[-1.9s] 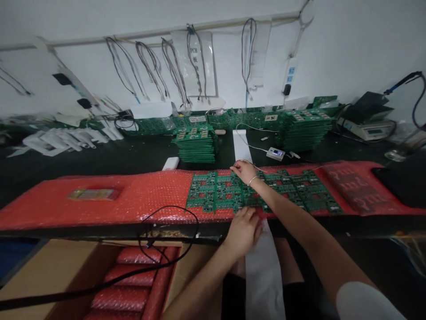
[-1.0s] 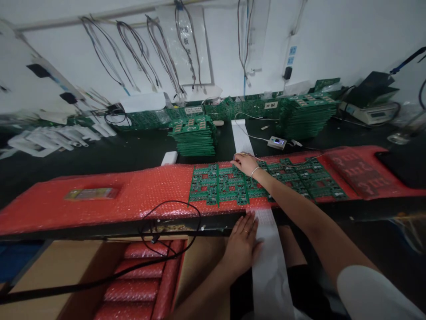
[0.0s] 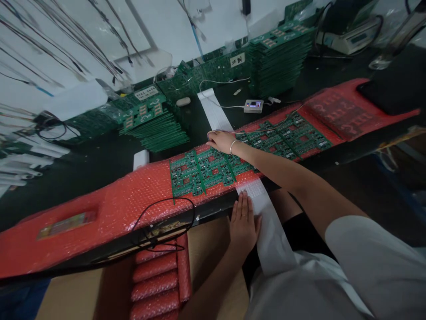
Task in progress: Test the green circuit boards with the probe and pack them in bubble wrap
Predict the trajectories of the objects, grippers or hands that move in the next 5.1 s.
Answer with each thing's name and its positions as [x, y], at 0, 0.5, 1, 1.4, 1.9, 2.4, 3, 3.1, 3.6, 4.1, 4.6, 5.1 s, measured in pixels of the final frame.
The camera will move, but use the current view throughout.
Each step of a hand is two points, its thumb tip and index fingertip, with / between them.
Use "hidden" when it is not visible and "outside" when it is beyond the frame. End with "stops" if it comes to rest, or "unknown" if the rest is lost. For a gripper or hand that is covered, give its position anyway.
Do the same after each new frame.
test probe with white cable: [208, 142] [209, 142] [209, 142] [209, 142] [209, 141] [208, 140] [216, 156] [216, 160] [216, 166] stops
left hand: [259, 216]/[252, 198] [247, 203]/[245, 195] [242, 203]/[245, 199] [241, 204]/[244, 204] [211, 154]/[214, 155] [212, 156]/[217, 152] [230, 174]/[212, 155] [230, 178]/[213, 158] [220, 191]/[221, 192] [246, 202]/[248, 199] [246, 201]/[248, 199] [247, 207]/[249, 196]
right hand: [207, 143]/[209, 141] [208, 142]/[210, 141] [207, 142]/[209, 141] [208, 143]/[210, 142] [208, 140]/[210, 141] [207, 140]/[210, 141] [214, 158]/[221, 159] [214, 164]/[220, 165] [214, 169]/[219, 168] stops

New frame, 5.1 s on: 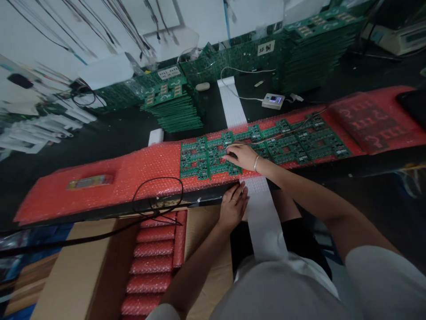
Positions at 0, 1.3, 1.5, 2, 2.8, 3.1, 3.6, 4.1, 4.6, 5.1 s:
test probe with white cable: [225, 154] [225, 151] [225, 151] [225, 151] [213, 154] [213, 154] [213, 154] [214, 152] [219, 142] [219, 142]
left hand: [246, 199]/[250, 190] [228, 170]/[230, 170] [229, 170]/[230, 170] [234, 179]/[235, 172] [234, 180]/[235, 171] [245, 192]/[245, 189] [249, 193]/[251, 191] [246, 195]/[250, 195] [210, 152]/[212, 154] [211, 150]/[213, 152]
right hand: [222, 157]/[226, 158] [223, 153]/[229, 155] [223, 153]/[229, 155] [223, 152]/[227, 154] [213, 157]/[211, 159] [213, 157]/[211, 159] [213, 157]/[214, 157] [213, 157]/[213, 157] [218, 144]/[218, 145] [219, 145]/[217, 145]

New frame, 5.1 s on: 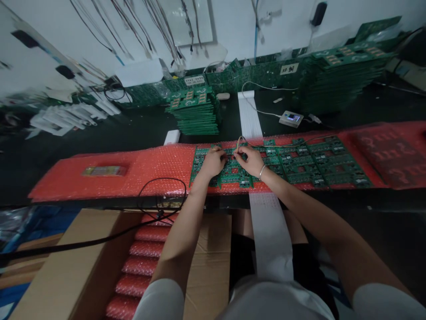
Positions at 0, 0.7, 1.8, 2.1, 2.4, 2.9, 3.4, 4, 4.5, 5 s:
test probe with white cable: [236, 151] [229, 143] [211, 144] stops
left hand: [225, 158]/[228, 160] [235, 168]/[229, 160] [229, 183]/[220, 167] [234, 187]/[234, 182] [249, 201]/[250, 199] [256, 209]/[256, 205] [262, 209]/[263, 206] [261, 209]/[262, 209] [219, 169]/[220, 171] [211, 156]/[212, 160]
right hand: [235, 154]/[234, 154] [227, 143]/[230, 144] [211, 146]/[211, 148] stops

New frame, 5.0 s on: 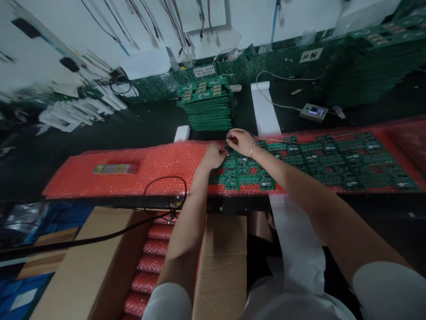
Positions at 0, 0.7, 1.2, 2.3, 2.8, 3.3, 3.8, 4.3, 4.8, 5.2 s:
test probe with white cable: [228, 138] [228, 137] [228, 159] [227, 167] [228, 166] [227, 166] [229, 164] [229, 164] [218, 163] [214, 163]
left hand: [226, 153]/[227, 157] [225, 161]/[231, 157] [214, 168]/[220, 158] [290, 219]/[291, 217] [289, 211]/[291, 209] [284, 214]/[288, 216] [226, 182]/[228, 183] [229, 185]/[230, 180] [231, 193]/[234, 184] [232, 193]/[233, 184]
right hand: [227, 140]/[228, 142] [227, 138]/[229, 140] [227, 162]/[230, 164] [226, 170]/[229, 170] [226, 169]/[230, 170] [226, 169]/[230, 171] [227, 167]/[230, 168] [227, 166]/[230, 168] [218, 166]/[217, 168] [215, 166]/[213, 169]

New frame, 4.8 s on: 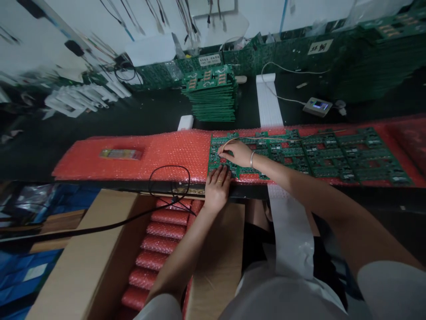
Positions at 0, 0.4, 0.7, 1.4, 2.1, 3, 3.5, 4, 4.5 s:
test probe with white cable: [220, 151] [216, 152] [213, 152] [214, 151] [213, 149] [236, 132] [246, 130] stops
left hand: [230, 181]/[234, 173] [231, 181]/[232, 172] [232, 181]/[232, 172] [240, 184]/[242, 178] [287, 200]/[288, 197] stops
right hand: [219, 154]/[218, 156] [216, 154]/[214, 157] [215, 154]/[214, 158] [215, 156]/[215, 154] [216, 154]/[217, 155] [238, 135]/[237, 136] [249, 133]/[249, 134] stops

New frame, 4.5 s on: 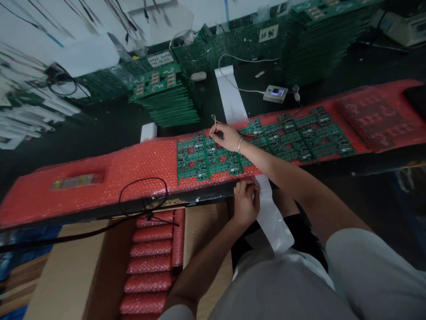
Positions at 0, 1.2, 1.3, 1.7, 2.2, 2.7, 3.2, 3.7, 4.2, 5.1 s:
test probe with white cable: [212, 130] [219, 130] [219, 130] [218, 130] [213, 118] [226, 106] stops
red bubble wrap bundle of boards: [376, 119] [376, 119] [376, 119] [376, 119] [376, 119] [376, 119] [368, 114] [373, 109] [350, 105] [326, 126]
left hand: [257, 192]/[259, 191] [178, 156]/[178, 160] [179, 155]/[178, 159] [179, 160]/[182, 156] [187, 163]/[183, 155] [236, 162]/[232, 141] [374, 152]/[369, 129] [332, 152]/[328, 125] [326, 142]/[325, 119] [326, 162]/[321, 122]
right hand: [210, 134]/[210, 135] [206, 138]/[208, 137] [206, 138]/[208, 137] [205, 137]/[208, 137] [203, 113]/[203, 107] [323, 100]/[328, 98] [385, 122]/[397, 105] [386, 113]/[384, 90] [346, 130]/[336, 100] [343, 156]/[337, 122]

